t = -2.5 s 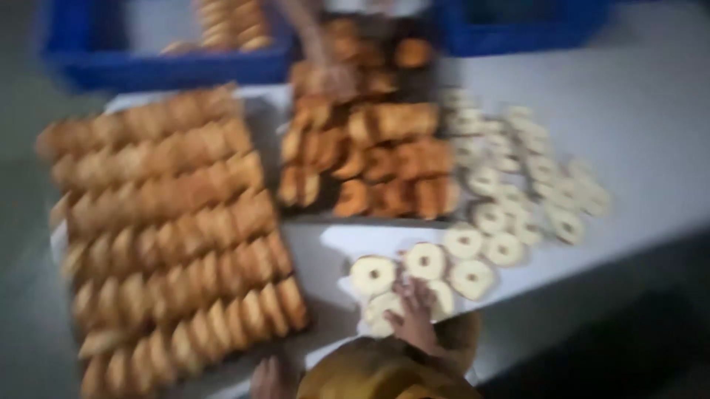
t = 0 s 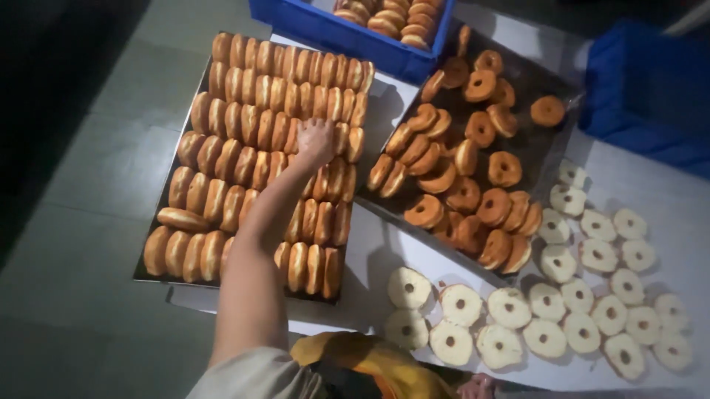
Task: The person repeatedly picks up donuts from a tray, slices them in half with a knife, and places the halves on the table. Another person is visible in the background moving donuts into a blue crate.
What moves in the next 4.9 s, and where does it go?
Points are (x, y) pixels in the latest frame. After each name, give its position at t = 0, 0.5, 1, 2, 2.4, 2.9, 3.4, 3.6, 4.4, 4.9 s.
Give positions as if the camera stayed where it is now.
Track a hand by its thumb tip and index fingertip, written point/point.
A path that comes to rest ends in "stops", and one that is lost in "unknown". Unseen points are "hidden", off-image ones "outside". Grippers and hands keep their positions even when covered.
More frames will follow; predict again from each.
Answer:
long knife: hidden (588, 370) (588, 358) (443, 219) (433, 254) (433, 260) (419, 260) (417, 287) (432, 250) (447, 262)
golden donut: (324, 137) (329, 139) (325, 135) (414, 260) (405, 253) (416, 248) (414, 247) (400, 229) (393, 255) (388, 270)
left hand: (330, 142)/(328, 124) (339, 141)/(329, 123) (332, 150)/(322, 125) (401, 254)/(421, 226) (399, 250)/(412, 213) (415, 249)/(419, 209) (413, 233)/(410, 204) (402, 222)/(402, 204) (378, 246)/(393, 244) (383, 280)/(379, 236)

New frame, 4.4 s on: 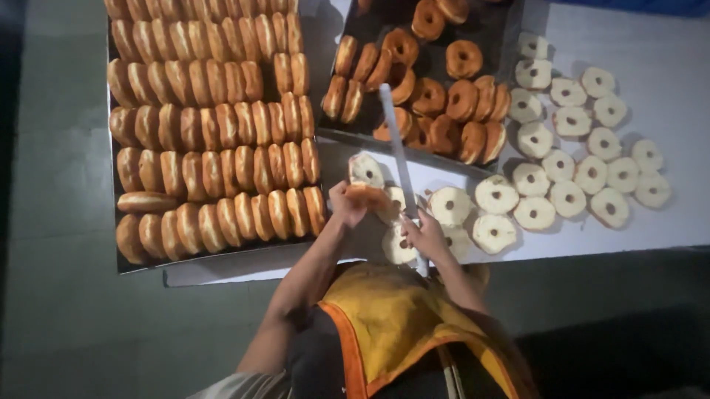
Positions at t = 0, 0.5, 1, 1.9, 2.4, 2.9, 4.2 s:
long knife: (402, 172) (420, 180) (420, 183) (446, 208) (412, 191) (411, 190) (417, 181)
golden donut: (367, 188) (364, 204) (359, 209) (360, 229) stops
left hand: (350, 184)/(364, 178) (361, 215)/(346, 173) (379, 232)/(371, 209) (293, 290)/(295, 273) (275, 274)/(267, 268) (286, 277)/(272, 264) (287, 281)/(274, 269)
right hand: (401, 219)/(402, 218) (412, 221)/(417, 217) (407, 220)/(412, 214) (420, 267)/(420, 257) (407, 248)/(424, 231) (408, 254)/(426, 234) (416, 246)/(433, 223)

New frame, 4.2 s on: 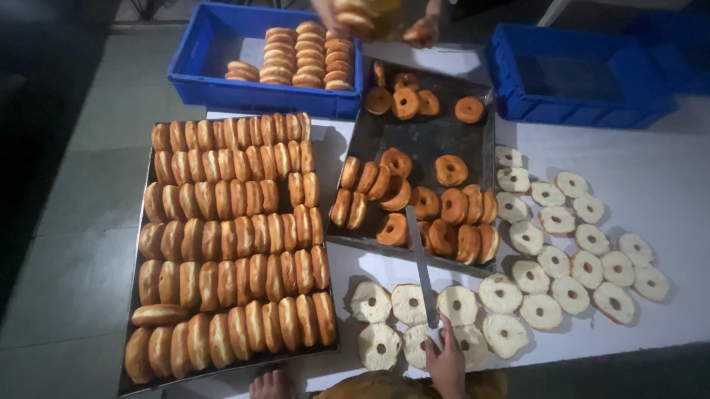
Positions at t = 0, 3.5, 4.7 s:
long knife: (423, 272) (397, 278) (465, 333)
right hand: (427, 338)/(442, 313) (419, 331)/(425, 326) (440, 348)/(437, 362)

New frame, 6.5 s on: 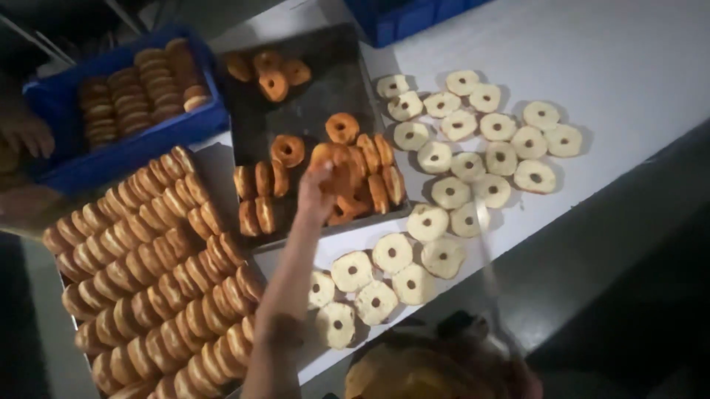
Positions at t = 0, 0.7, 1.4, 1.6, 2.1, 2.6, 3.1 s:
long knife: (488, 266) (529, 201) (525, 115) (511, 128) (551, 105) (560, 102) (538, 116)
brown donut: (336, 168) (498, 178) (553, 130) (523, 136) (502, 97) (513, 104) (513, 104)
left hand: (326, 170)/(324, 164) (484, 169)/(488, 163) (535, 122)/(536, 118) (503, 125)/(521, 124) (482, 102)/(489, 105) (403, 170)/(396, 165) (344, 167)/(334, 170)
right hand: (487, 383)/(490, 348) (576, 274)/(571, 241) (579, 181)/(572, 157) (568, 174)/(558, 156) (586, 135)/(573, 122) (581, 158)/(577, 160) (543, 175)/(535, 182)

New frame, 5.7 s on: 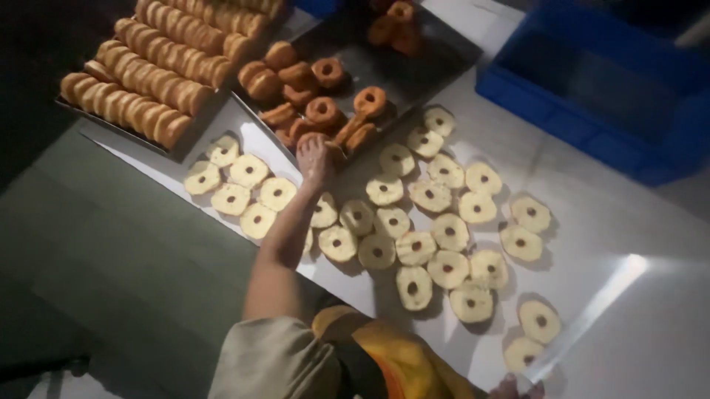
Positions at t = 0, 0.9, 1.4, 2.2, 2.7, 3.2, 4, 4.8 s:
long knife: hidden (379, 181) (401, 206) (437, 231) (513, 258) (537, 291) (427, 166) (399, 238)
brown donut: (323, 153) (323, 166) (365, 169) (463, 238) (483, 202) (467, 103) stops
brown donut: hidden hidden hidden hidden hidden hidden (330, 86) (343, 168)
left hand: (327, 151)/(323, 135) (326, 166)/(343, 154) (373, 170)/(388, 160) (448, 223)/(464, 222) (455, 195)/(480, 185) (447, 126)/(448, 116) (354, 100)/(349, 91) (367, 169)/(381, 159)

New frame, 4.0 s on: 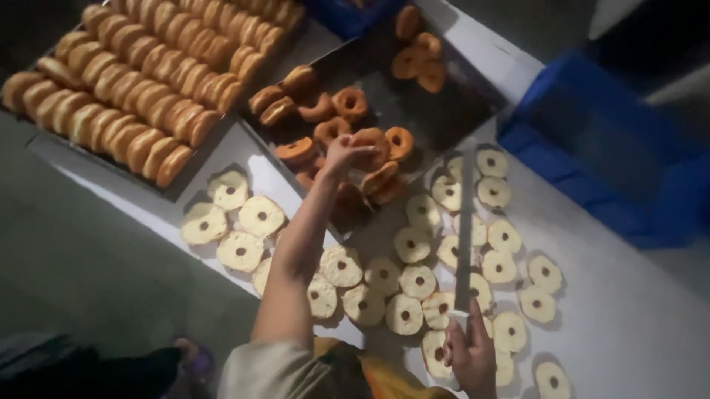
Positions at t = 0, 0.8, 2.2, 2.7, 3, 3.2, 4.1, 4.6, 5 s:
long knife: (464, 238) (449, 325) hidden hidden hidden (457, 247) (499, 276) (534, 320) (599, 379)
brown donut: (368, 149) (456, 296) (524, 215) (545, 195) stops
brown donut: (331, 133) (331, 133) (331, 133) (337, 125) (353, 124) (378, 122) (527, 327) (569, 338) (570, 316)
left hand: (372, 150)/(364, 138) (424, 255)/(431, 239) (499, 202)/(498, 204) (336, 120)/(325, 112) (358, 131)/(344, 127) (379, 137)/(381, 125) (504, 309)/(515, 292) (537, 291)/(552, 313) (542, 294)/(547, 297)
right hand: (454, 324)/(470, 298) outside/(477, 369) unknown

